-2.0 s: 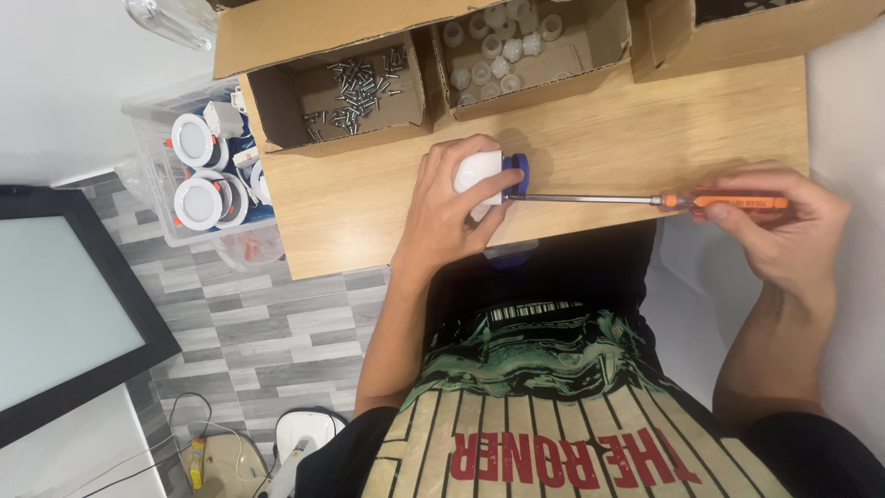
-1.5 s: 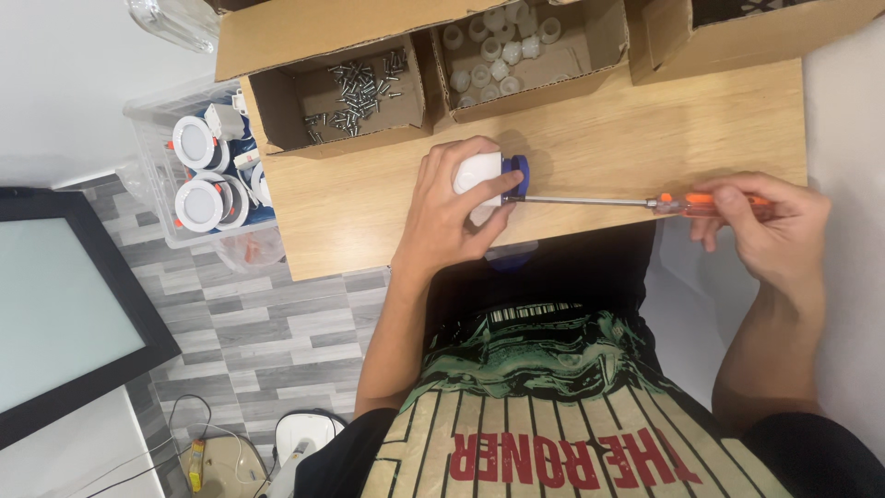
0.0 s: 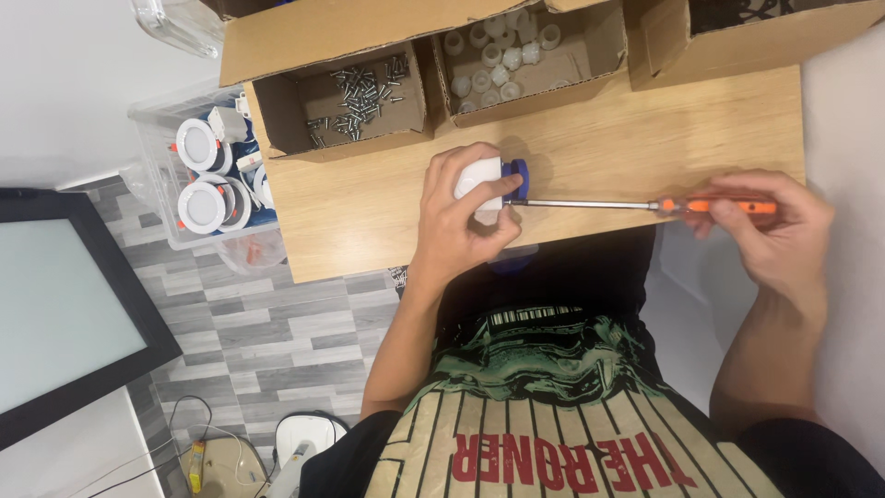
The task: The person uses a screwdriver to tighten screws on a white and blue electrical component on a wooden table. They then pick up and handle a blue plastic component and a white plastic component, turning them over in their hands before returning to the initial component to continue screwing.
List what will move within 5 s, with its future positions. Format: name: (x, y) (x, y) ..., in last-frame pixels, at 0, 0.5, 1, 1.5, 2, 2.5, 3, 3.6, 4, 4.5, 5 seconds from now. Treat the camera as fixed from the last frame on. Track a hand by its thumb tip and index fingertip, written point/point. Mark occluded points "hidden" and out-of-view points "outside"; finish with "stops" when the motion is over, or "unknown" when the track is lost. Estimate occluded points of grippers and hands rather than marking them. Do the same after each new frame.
orange-handled screwdriver: (664, 206) (665, 202) (675, 207) (694, 201) (703, 194) (692, 189) (683, 198) (663, 209) (660, 207) stops
left hand: (504, 204)/(518, 182) (505, 204)/(517, 182) (511, 201)/(520, 184) (503, 202)/(498, 193) (358, 98)/(347, 116) (522, 205)/(496, 144) (524, 220)/(497, 191) (518, 215)/(509, 196) stops
right hand: (712, 201)/(714, 183) (728, 199)/(720, 169) (724, 215)/(735, 204) (750, 211)/(763, 202) (767, 211)/(772, 195) (760, 218)/(767, 194) (766, 202)/(763, 195) (741, 206)/(734, 199) (733, 201)/(721, 193) (713, 189)/(696, 210) (703, 226)/(701, 195)

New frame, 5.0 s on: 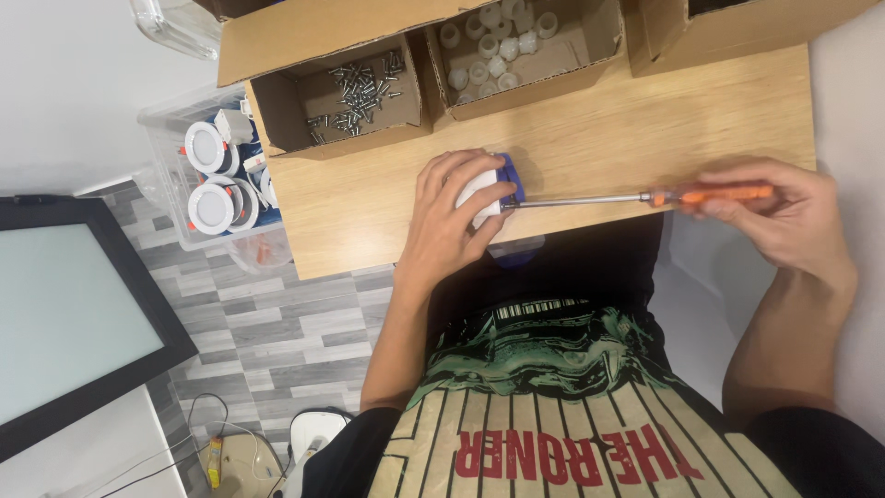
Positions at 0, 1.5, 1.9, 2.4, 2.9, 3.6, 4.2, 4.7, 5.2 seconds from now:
right hand: (706, 213)/(703, 181) (700, 198)/(707, 173) (728, 164)/(698, 157) (696, 203)/(713, 173) (706, 194)/(714, 173) (705, 194)/(715, 175) (706, 191)/(719, 169) (707, 191)/(716, 167) (710, 182)/(695, 171)

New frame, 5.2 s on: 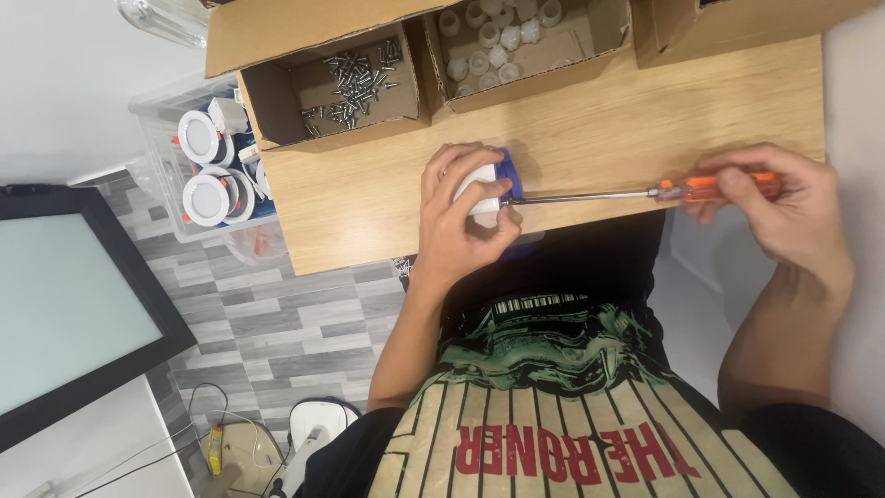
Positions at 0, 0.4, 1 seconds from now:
orange-handled screwdriver: (662, 192) (679, 192) (701, 178)
left hand: (502, 202)/(507, 190) (510, 197)/(508, 188) (459, 173)/(451, 172)
right hand: (717, 177)/(701, 166) (726, 203)/(741, 189) (755, 192)/(774, 183)

